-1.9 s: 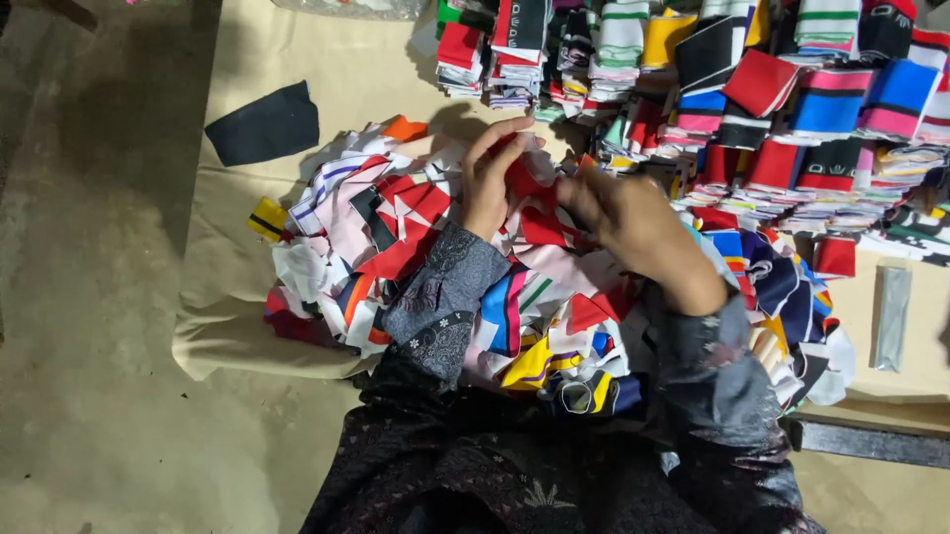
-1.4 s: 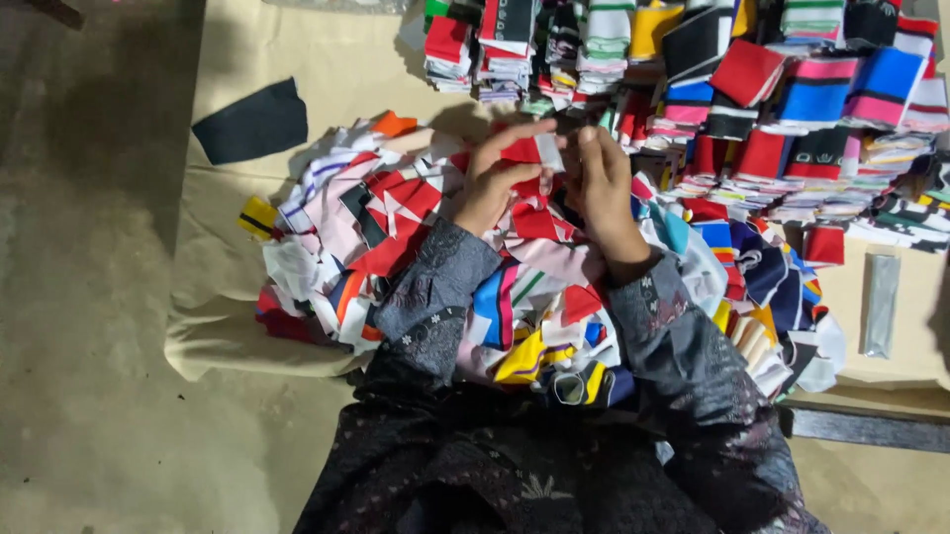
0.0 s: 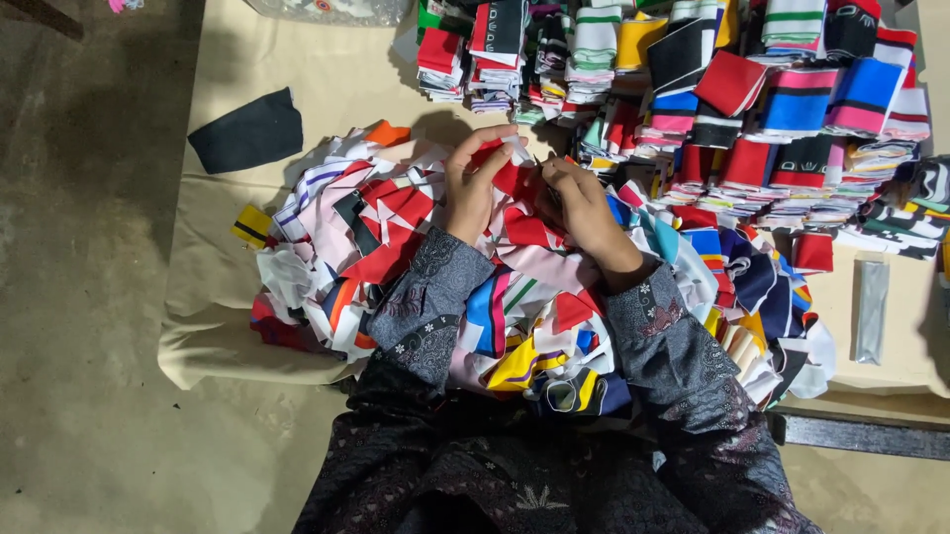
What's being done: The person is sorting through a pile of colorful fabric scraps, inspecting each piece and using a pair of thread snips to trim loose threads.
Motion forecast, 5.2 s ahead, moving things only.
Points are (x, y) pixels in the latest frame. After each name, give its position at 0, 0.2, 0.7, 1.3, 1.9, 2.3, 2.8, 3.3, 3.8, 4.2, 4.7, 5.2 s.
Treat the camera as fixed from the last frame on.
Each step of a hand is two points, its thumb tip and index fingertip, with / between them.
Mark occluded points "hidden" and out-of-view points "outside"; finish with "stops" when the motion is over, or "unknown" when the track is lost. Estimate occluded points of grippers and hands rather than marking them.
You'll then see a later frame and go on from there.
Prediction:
black thread snips: (549, 160) (540, 165) (539, 167) (537, 165) (533, 165) (534, 165) (534, 166) (556, 165) hidden hidden hidden (573, 172)
left hand: (509, 142)/(511, 125) (510, 144)/(513, 127) (514, 150)/(523, 134) (514, 152)/(524, 134) (510, 144)/(518, 128) (509, 146)/(517, 132) (504, 144)/(509, 125) (527, 157)/(540, 120) (508, 154)/(514, 143) (523, 151)/(530, 131) (531, 156)/(546, 144) (501, 144)/(521, 132)
right hand: (547, 172)/(531, 182) (547, 169)/(535, 199) (540, 168)/(536, 199) (540, 164)/(534, 186) (533, 169)/(529, 189) (536, 168)/(530, 188) (530, 170)/(528, 191) (527, 176)/(535, 181) (604, 168)/(595, 160) (621, 166)/(604, 151) (567, 156)/(555, 150) (590, 151)/(551, 172)

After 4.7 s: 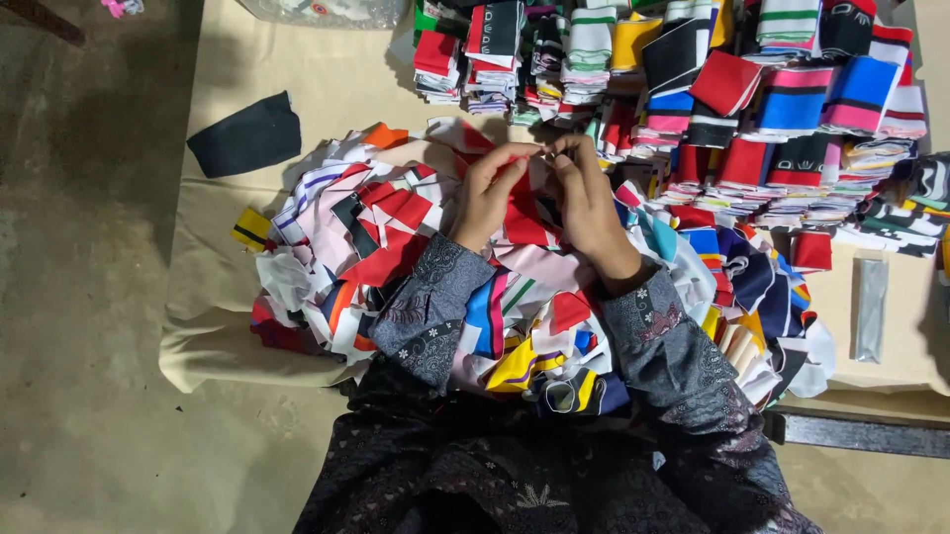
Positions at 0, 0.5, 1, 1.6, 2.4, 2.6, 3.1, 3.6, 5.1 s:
red and white fabric strip: (518, 178) (514, 187) (513, 186) (516, 190) (516, 184) (516, 185) (515, 187) (509, 180) (546, 182)
black thread snips: hidden (568, 174) (552, 171) hidden hidden hidden hidden hidden (602, 156)
left hand: (526, 158)/(541, 147) (496, 147)/(516, 135) (495, 147)/(516, 138) (521, 161)/(539, 157) (518, 170)/(540, 150) (519, 171)/(542, 152) (515, 162)/(531, 144) (501, 144)/(502, 118) (558, 190)/(558, 134)
right hand: (561, 158)/(550, 152) (584, 153)/(546, 174) (552, 167)/(543, 187) (527, 180)/(538, 198) (512, 203)/(527, 205) (510, 205)/(526, 203) (530, 174)/(532, 176) (537, 203)/(550, 212) (566, 145)/(566, 153)

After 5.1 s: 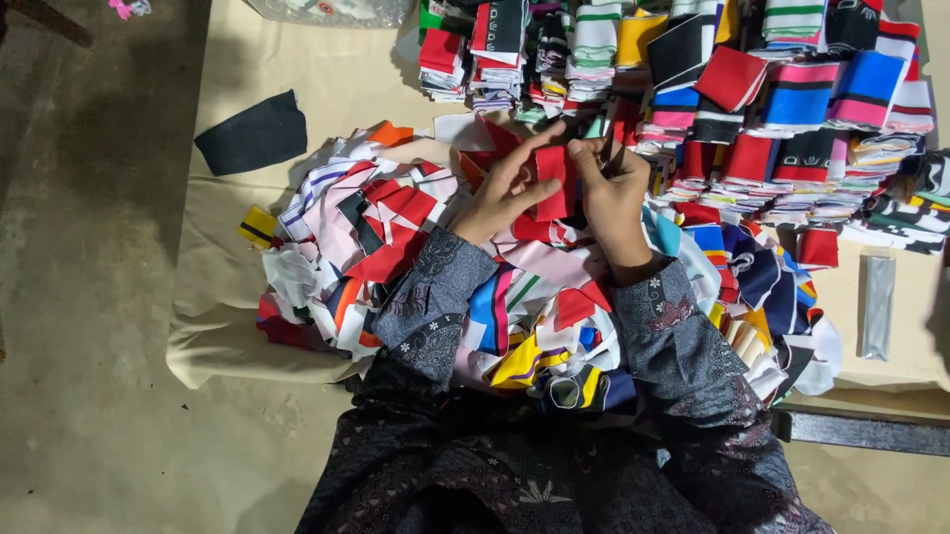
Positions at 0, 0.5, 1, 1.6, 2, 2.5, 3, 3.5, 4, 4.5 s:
red and white fabric strip: (549, 178) (539, 168) (535, 174) (531, 174) (532, 171) (522, 171) (515, 156) (515, 160) (516, 171) (514, 171)
black thread snips: (606, 151) (578, 159) (584, 163) (575, 171) (572, 171) (566, 178) (552, 176) (581, 152) (566, 164) (559, 164)
left hand: (562, 186)/(562, 130) (523, 141)/(549, 130) (537, 148)/(533, 151) (532, 145)/(538, 167) (531, 145)/(526, 185) (534, 153)/(532, 171) (527, 159)/(525, 160) (528, 156)/(530, 153) (507, 137)/(526, 132) (518, 143)/(520, 127)
right hand: (570, 141)/(569, 149) (535, 165)/(537, 173) (549, 155)/(551, 166) (533, 172)/(536, 177) (531, 172)/(542, 159) (520, 184)/(529, 190) (545, 187)/(549, 179) (547, 162)/(550, 160) (572, 150)/(550, 152) (566, 149)/(544, 146)

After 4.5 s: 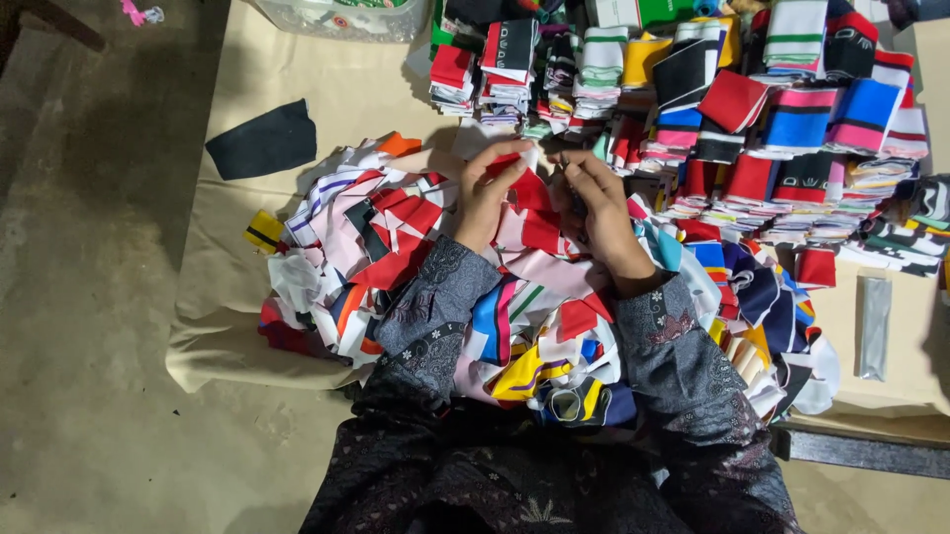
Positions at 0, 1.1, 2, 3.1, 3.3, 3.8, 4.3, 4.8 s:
left hand: (527, 157)/(530, 141) (522, 159)/(527, 137) (539, 169)/(542, 142) (533, 167)/(532, 136) (541, 173)/(540, 139) (544, 181)/(544, 139) (547, 183)/(546, 137) (550, 188)/(551, 144)
right hand: (574, 163)/(553, 160) (554, 176)/(544, 192) (554, 179)/(541, 190) (549, 178)/(538, 191) (550, 178)/(538, 191) (551, 173)/(545, 194) stops

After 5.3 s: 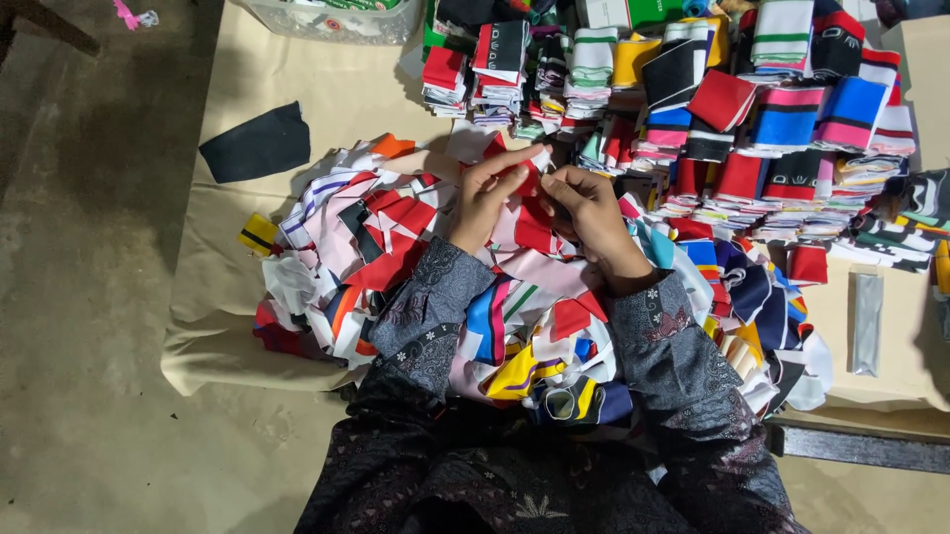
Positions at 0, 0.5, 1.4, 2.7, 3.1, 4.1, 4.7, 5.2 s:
left hand: (529, 166)/(539, 143) (518, 165)/(525, 144) (536, 181)/(531, 141) (542, 190)/(540, 141) (542, 189)/(541, 141) (522, 165)/(526, 143) (534, 180)/(530, 142) (536, 182)/(533, 143)

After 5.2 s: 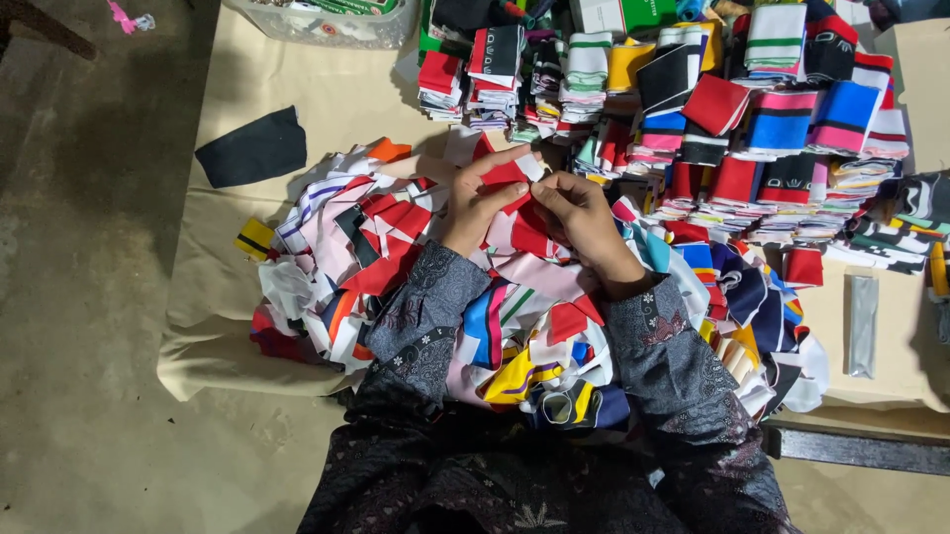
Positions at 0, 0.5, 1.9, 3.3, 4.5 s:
black thread snips: (537, 181) (539, 179) (529, 183) (562, 184) (567, 181)
left hand: (532, 187)/(529, 148) (532, 189)/(531, 147) (506, 163)/(504, 138) (513, 187)/(522, 160) (519, 175)/(526, 156)
right hand: (533, 184)/(532, 198) (534, 183)/(532, 199) (532, 186)/(530, 197) (523, 178)/(530, 174) (536, 175)/(536, 181)

